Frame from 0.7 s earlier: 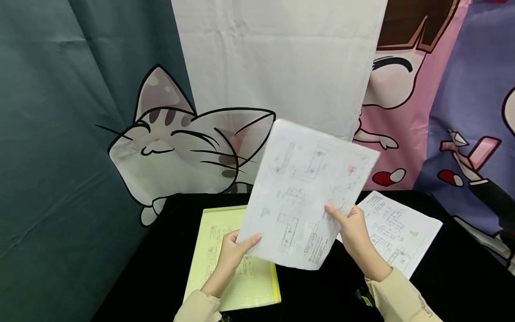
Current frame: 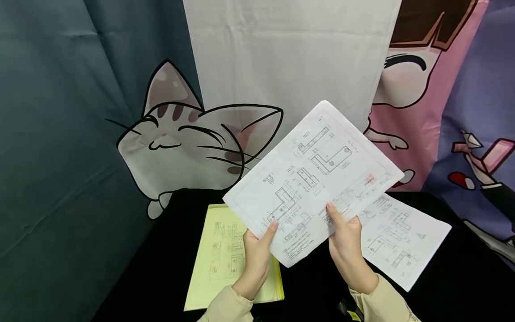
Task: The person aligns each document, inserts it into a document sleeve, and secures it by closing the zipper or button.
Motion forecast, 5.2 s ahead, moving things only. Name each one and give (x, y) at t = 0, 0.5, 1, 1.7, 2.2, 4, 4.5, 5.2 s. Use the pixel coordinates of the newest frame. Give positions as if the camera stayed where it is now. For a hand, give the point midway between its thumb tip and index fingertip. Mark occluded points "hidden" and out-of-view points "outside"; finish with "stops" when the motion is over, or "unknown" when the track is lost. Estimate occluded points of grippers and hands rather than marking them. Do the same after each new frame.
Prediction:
white technical drawing sheet: (313, 183) (302, 189) (270, 205) (279, 235) (284, 204) (296, 249) (335, 238) (335, 263)
left hand: (275, 219) (261, 220) (231, 225) (231, 235) (242, 234) (263, 243) unknown
right hand: (334, 198) (338, 203) (349, 208) (341, 224) (346, 230) (330, 248) (363, 239) (360, 258)

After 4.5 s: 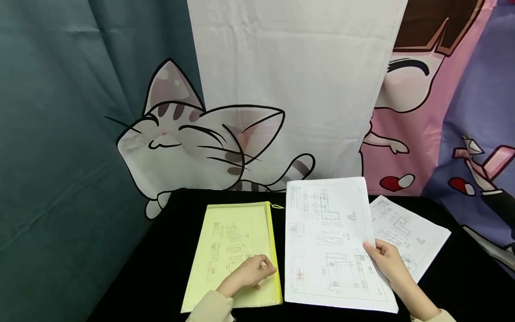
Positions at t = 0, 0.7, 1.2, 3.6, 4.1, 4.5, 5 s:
white technical drawing sheet: (335, 241) (334, 267) (330, 270) hidden hidden hidden hidden
white technical drawing sheet: (402, 239) (402, 239) (402, 239) (402, 239) (402, 239) (402, 239) (380, 230)
yellow mesh zipper document sleeve: (234, 254) (234, 254) (235, 255) (255, 261) (240, 252) stops
right hand: (362, 243) (360, 262) (351, 267) unknown

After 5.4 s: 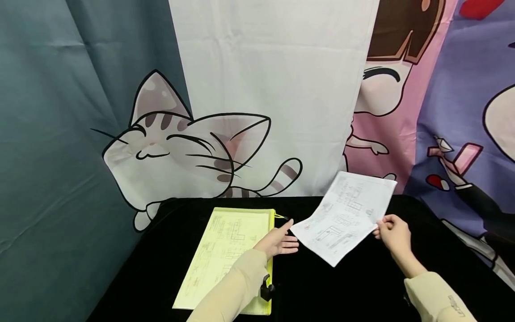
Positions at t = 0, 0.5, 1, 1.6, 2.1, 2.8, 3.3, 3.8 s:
white technical drawing sheet: (345, 216) (327, 195) (299, 202) (279, 230) (281, 224) (283, 191) (275, 192) (269, 221)
left hand: (291, 229) (292, 221) (255, 207) (231, 223) (220, 210) (228, 196) (246, 204) (245, 219)
right hand: (382, 224) (361, 213) (352, 214) (333, 222) (332, 219) (333, 225) (323, 236) (328, 231)

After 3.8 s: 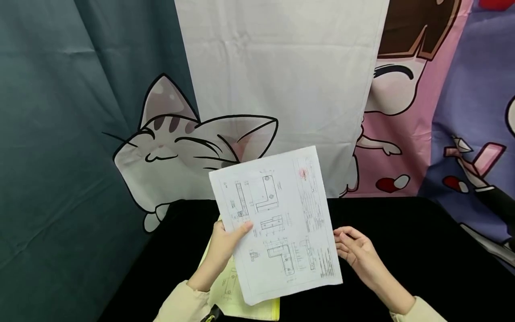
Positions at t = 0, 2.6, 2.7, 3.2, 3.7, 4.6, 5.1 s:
white technical drawing sheet: (276, 225) (281, 255) (283, 258) (288, 253) (294, 220) (282, 251) (302, 257)
left hand: (252, 222) (234, 252) (235, 253) (235, 247) (254, 249) (251, 252) (267, 244)
right hand: (338, 236) (341, 236) (336, 237) (337, 233) (339, 233) (327, 245) (328, 251)

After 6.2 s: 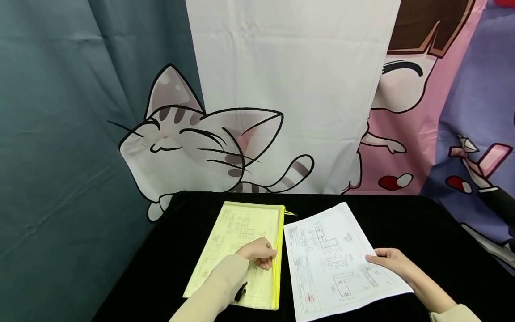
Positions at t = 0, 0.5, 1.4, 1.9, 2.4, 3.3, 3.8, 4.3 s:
left hand: (272, 261) (273, 258) (272, 258) (271, 257) (271, 255) (276, 251) (277, 249) (295, 259)

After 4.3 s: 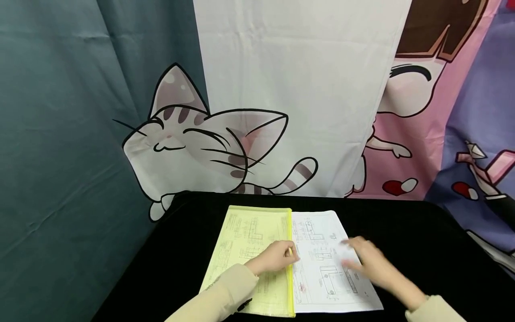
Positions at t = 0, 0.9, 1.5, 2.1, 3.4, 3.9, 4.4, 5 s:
white technical drawing sheet: (328, 259) (328, 259) (328, 259) (328, 259) (291, 254) (276, 260) hidden hidden
yellow mesh zipper document sleeve: (252, 259) (253, 255) (255, 255) (254, 256) (261, 255) (275, 259) (278, 255) (319, 187)
left hand: (297, 263) (289, 281) (290, 279) (301, 274) (296, 255) (308, 253) (298, 231) (265, 176)
right hand: (341, 258) (297, 291) (293, 290) (358, 252) (316, 258) (312, 256) unknown

